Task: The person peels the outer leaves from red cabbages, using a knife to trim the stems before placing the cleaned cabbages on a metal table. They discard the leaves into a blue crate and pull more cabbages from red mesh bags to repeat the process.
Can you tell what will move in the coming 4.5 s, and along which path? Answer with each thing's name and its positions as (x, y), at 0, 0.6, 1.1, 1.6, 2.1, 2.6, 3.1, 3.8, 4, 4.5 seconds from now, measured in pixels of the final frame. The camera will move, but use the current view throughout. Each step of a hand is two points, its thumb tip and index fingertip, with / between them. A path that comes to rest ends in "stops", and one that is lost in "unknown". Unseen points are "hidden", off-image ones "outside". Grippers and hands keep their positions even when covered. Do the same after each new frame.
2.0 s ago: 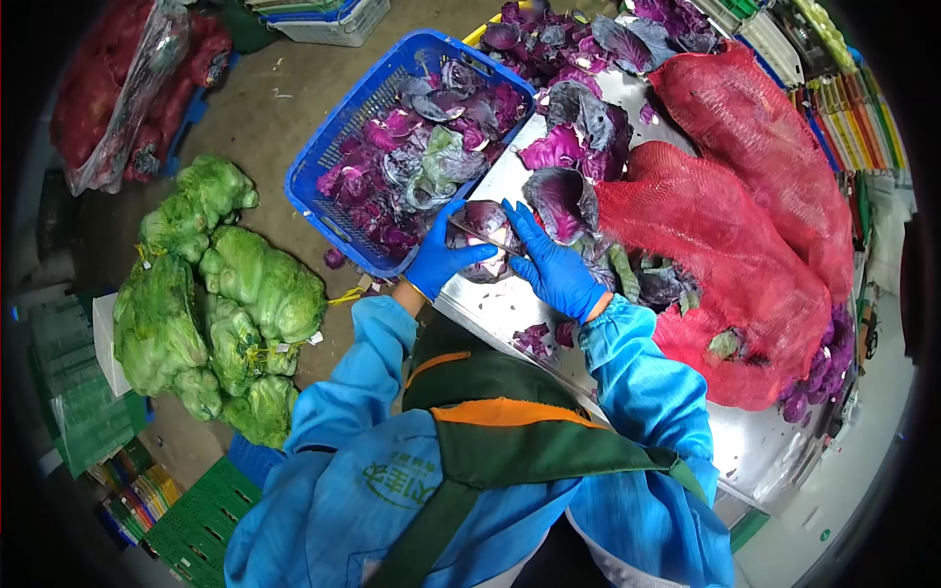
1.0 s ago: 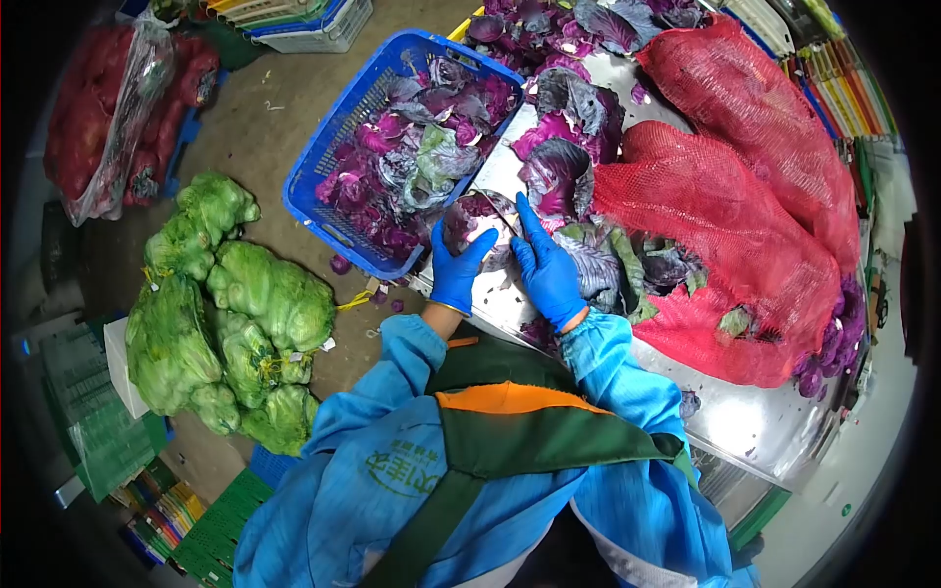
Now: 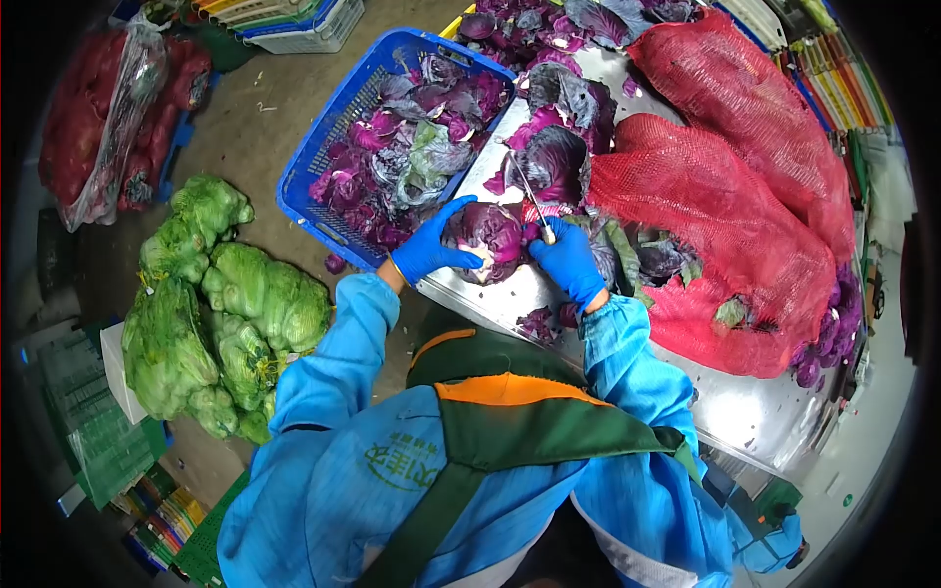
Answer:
red cabbage head: (485, 241) (482, 218) (494, 228) (504, 225) (511, 234) (500, 244) (503, 242) (494, 227) stops
small wooden-handled knife: (532, 198) (528, 192) (527, 210) (549, 218) (552, 227) (515, 243) (549, 201) (500, 226) (506, 216) (569, 187)
left hand: (480, 267)/(477, 201) (491, 243)/(448, 190) (500, 263)/(472, 184) (513, 265)/(494, 186) (513, 274)/(504, 193) (511, 286)/(481, 204) (506, 281)/(470, 195) (513, 265)/(472, 189) (516, 263)/(477, 185) (497, 268)/(464, 191)
right hand: (528, 246)/(530, 235) (519, 233)/(521, 230) (527, 239)/(529, 196) (535, 241)/(544, 221) (547, 242)/(552, 231) (527, 258)/(541, 206) (545, 228)/(547, 209) (516, 249)/(532, 191) (516, 234)/(525, 187) (557, 204)/(580, 169)

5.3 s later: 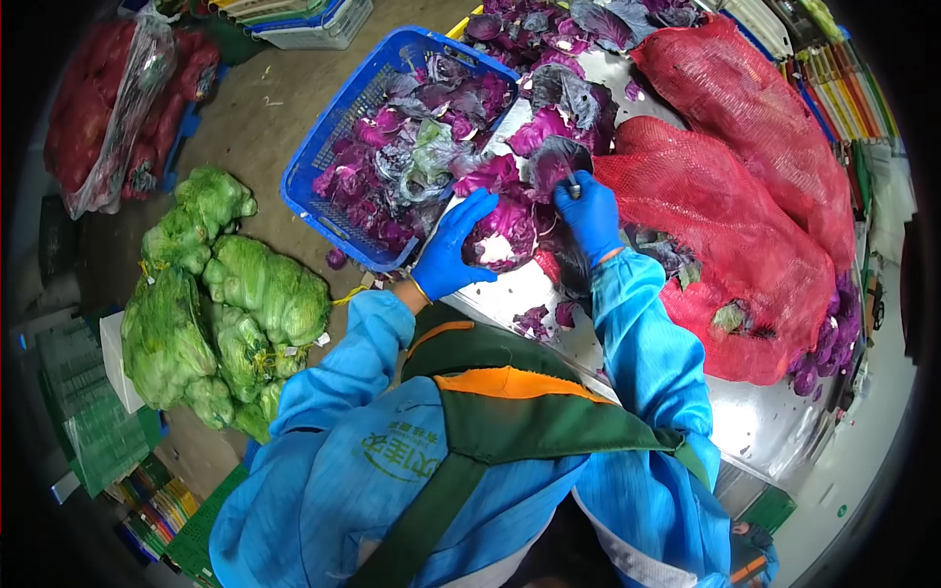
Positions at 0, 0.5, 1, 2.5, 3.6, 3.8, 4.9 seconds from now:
red cabbage head: (500, 234) (492, 230) (474, 241) (471, 220) (478, 226) (477, 218) (478, 214)
small wooden-handled knife: (569, 173) (534, 194) (547, 204) (501, 203) (527, 211) (523, 220) (539, 201)
left hand: (497, 277)/(493, 198) (490, 273)/(474, 194) (485, 266)/(466, 206) (483, 208)/(445, 196) (487, 217)/(458, 200) (484, 213)/(459, 195) (490, 204)/(450, 192)
right hand: (556, 188)/(565, 186) (532, 223)/(533, 205) (533, 225)/(544, 200) (485, 255)/(515, 196) (510, 235)/(519, 218) (504, 238)/(511, 218) (517, 237)/(524, 214)

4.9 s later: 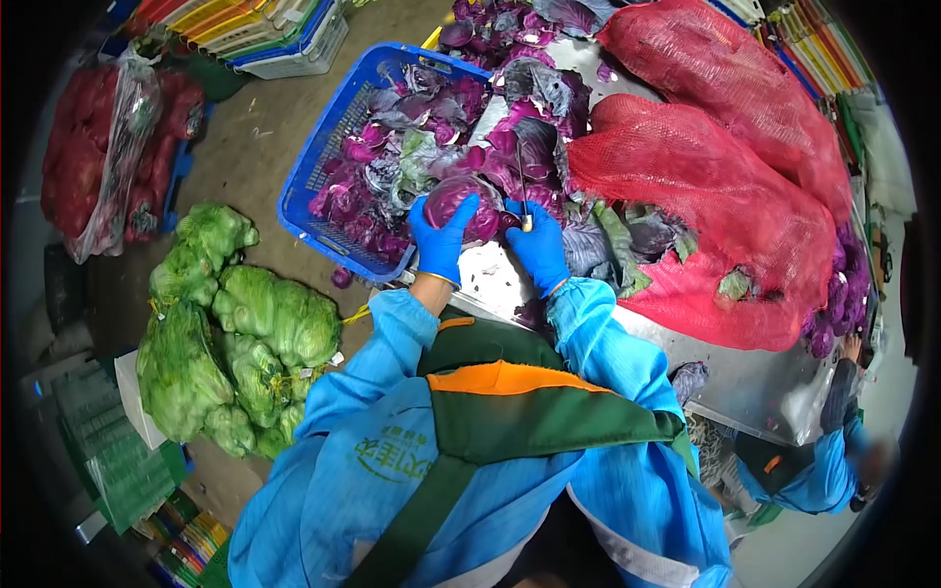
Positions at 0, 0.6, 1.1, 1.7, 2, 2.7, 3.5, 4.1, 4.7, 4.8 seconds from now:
red cabbage head: (465, 210) (462, 215) (465, 219) (475, 227) (470, 227) (467, 227) (463, 191) (507, 180) (484, 171) (462, 177)
small wooden-handled knife: (523, 191) (516, 198) (521, 189) (521, 198) (535, 196) (512, 181) (565, 187) (547, 185) (558, 132) (539, 129)
left hand: (473, 198)/(436, 193) (473, 217)/(437, 191) (482, 234)/(438, 197) (491, 254)/(443, 200) (473, 243)/(440, 199) (423, 214)/(455, 183) (410, 177)/(451, 168) (458, 182)/(462, 172) (440, 151)/(471, 142) (405, 159)/(455, 145)
right hand: (506, 228)/(511, 206) (499, 220)/(515, 198) (505, 218)/(509, 213) (507, 232)/(517, 233) (524, 224)/(537, 222) (497, 232)/(507, 187) (547, 196)/(563, 160) (519, 200)/(523, 199) (536, 164)/(533, 149) (538, 164)/(533, 143)

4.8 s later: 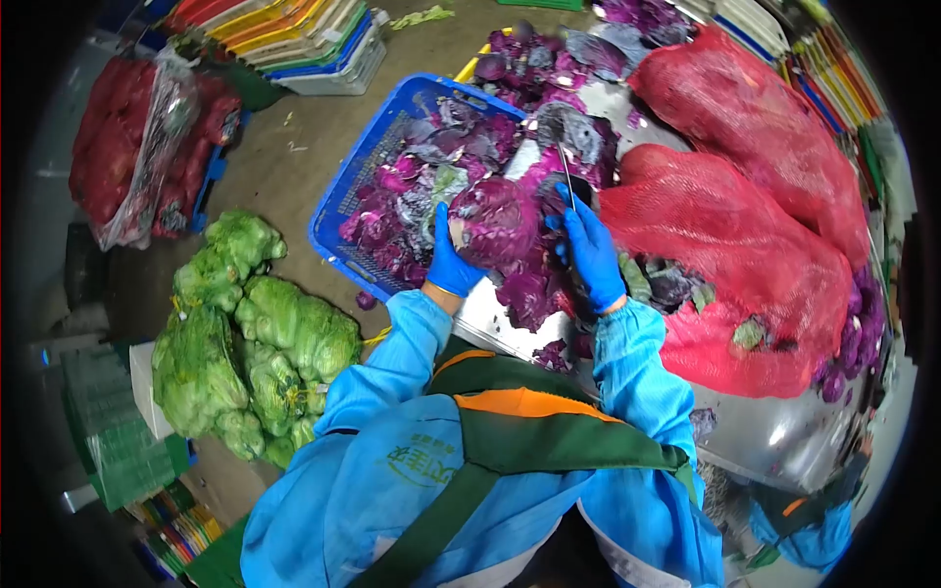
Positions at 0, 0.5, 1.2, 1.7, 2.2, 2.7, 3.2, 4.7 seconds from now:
red cabbage head: (491, 223) (497, 238) (512, 245) (508, 248) (507, 252) (493, 262) (498, 267) (492, 319)
small wooden-handled knife: (568, 182) (534, 201) (523, 227) (517, 241) (522, 223) (570, 181) (503, 245) (545, 242)
left hand: (437, 202)/(486, 191) (436, 226)/(486, 211) (486, 236)/(481, 230) (494, 231)/(485, 227) (502, 227)/(483, 230) (441, 251)/(477, 246) (480, 245)/(476, 224) (462, 271)/(490, 277)
right hand: (564, 217)/(561, 195) (517, 250)/(540, 208) (545, 267)/(556, 236) (527, 274)/(544, 236) (533, 251)/(548, 233) (571, 201)/(579, 197) (516, 272)/(524, 224) (552, 293)/(550, 283)

